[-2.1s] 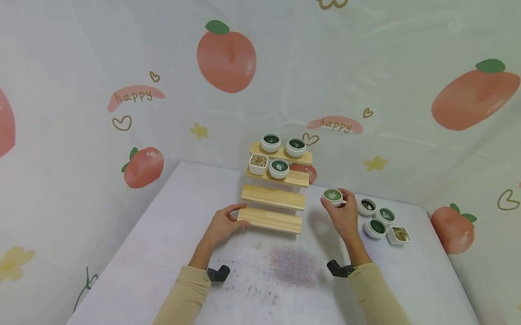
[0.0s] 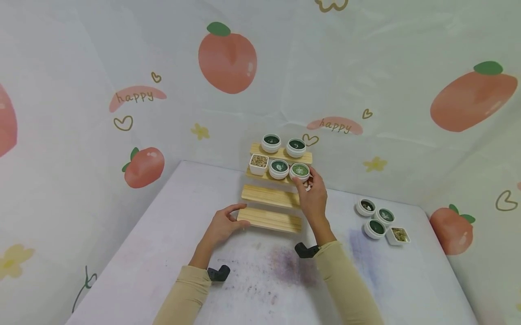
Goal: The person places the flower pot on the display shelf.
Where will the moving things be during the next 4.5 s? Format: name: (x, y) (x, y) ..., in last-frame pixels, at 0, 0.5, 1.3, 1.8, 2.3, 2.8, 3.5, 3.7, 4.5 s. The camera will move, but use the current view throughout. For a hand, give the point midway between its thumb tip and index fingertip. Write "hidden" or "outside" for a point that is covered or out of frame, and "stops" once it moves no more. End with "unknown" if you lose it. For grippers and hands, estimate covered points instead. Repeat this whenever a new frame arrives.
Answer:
round white pot with dark green succulent: (374, 229) (374, 229) (374, 229) (374, 229) (374, 228) (371, 227) (369, 226) (366, 221) (330, 207)
right hand: (300, 172) (315, 180) (357, 199) (374, 219) (374, 224) (372, 226) (370, 224) (365, 218) (328, 205)

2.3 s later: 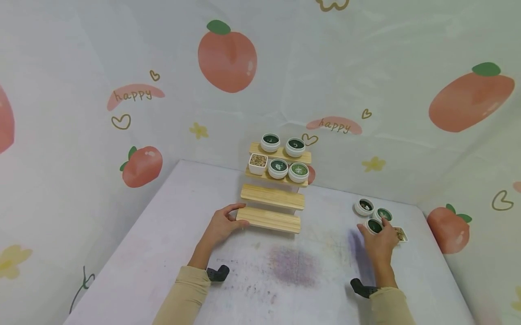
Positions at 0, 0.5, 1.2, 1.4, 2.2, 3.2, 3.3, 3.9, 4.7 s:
round white pot with dark green succulent: (373, 227) (370, 226) (368, 225) (365, 220) (329, 206) (277, 196) (271, 196) (264, 191) (262, 191)
right hand: (372, 223) (371, 226) (368, 224) (363, 218) (327, 204) (275, 199) (270, 198) (261, 193) (260, 192)

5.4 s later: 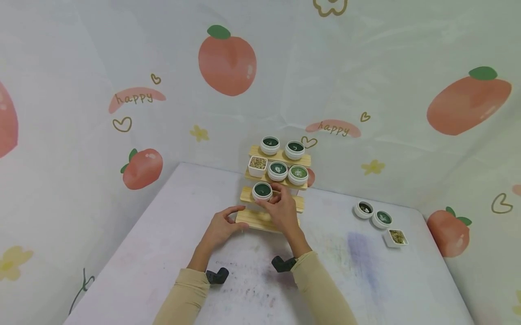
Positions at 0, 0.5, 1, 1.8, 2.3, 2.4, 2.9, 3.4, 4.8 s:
square white pot with yellowish succulent: (395, 238) (395, 238) (395, 238) (395, 238) (395, 238) (395, 238) (395, 238) (397, 237) (379, 211)
right hand: (261, 194) (270, 197) (293, 201) (347, 208) (379, 221) (384, 223) (397, 232) (398, 238) (379, 211)

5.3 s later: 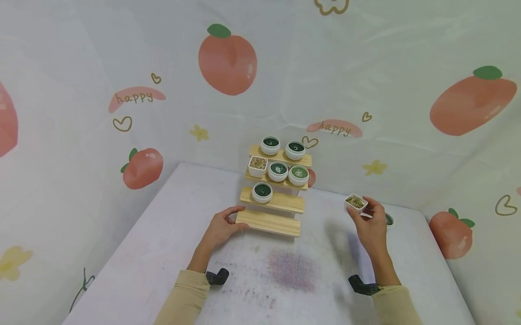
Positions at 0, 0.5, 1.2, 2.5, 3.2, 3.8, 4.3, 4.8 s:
square white pot with yellowish succulent: (356, 203) (333, 199) (303, 196) (288, 194) stops
right hand: (356, 204) (334, 199) (305, 196) (290, 196) (292, 199) (316, 201) (343, 206) (372, 209)

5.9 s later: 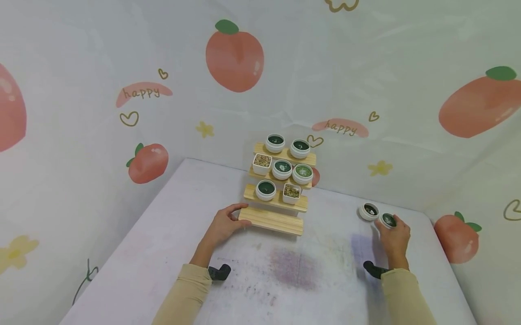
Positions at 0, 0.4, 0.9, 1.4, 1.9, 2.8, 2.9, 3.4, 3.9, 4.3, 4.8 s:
round white pot with blue-green succulent: (388, 221) (387, 222) (390, 220) (383, 210) (361, 202) (327, 202) (324, 203) (306, 208) (284, 213) (269, 216) (262, 218)
right hand: (388, 220) (390, 222) (392, 220) (384, 210) (360, 202) (327, 202) (323, 203) (304, 210) (283, 215) (268, 219) (260, 220)

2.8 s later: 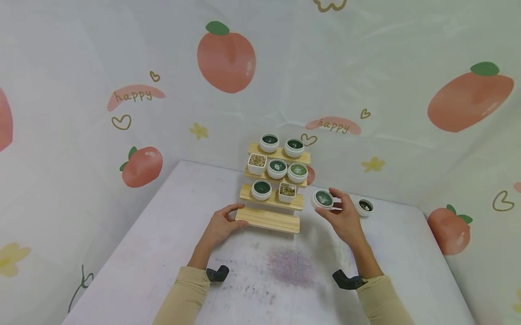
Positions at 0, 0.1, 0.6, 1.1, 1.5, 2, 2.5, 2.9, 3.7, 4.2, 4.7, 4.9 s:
round white pot with blue-green succulent: (322, 200) (319, 201) (302, 207) (280, 212) (265, 215) (258, 217) (256, 215) stops
right hand: (322, 200) (319, 201) (300, 208) (279, 214) (264, 219) (256, 220) (254, 219) (253, 218) (270, 221) (292, 219) (319, 206) (329, 203)

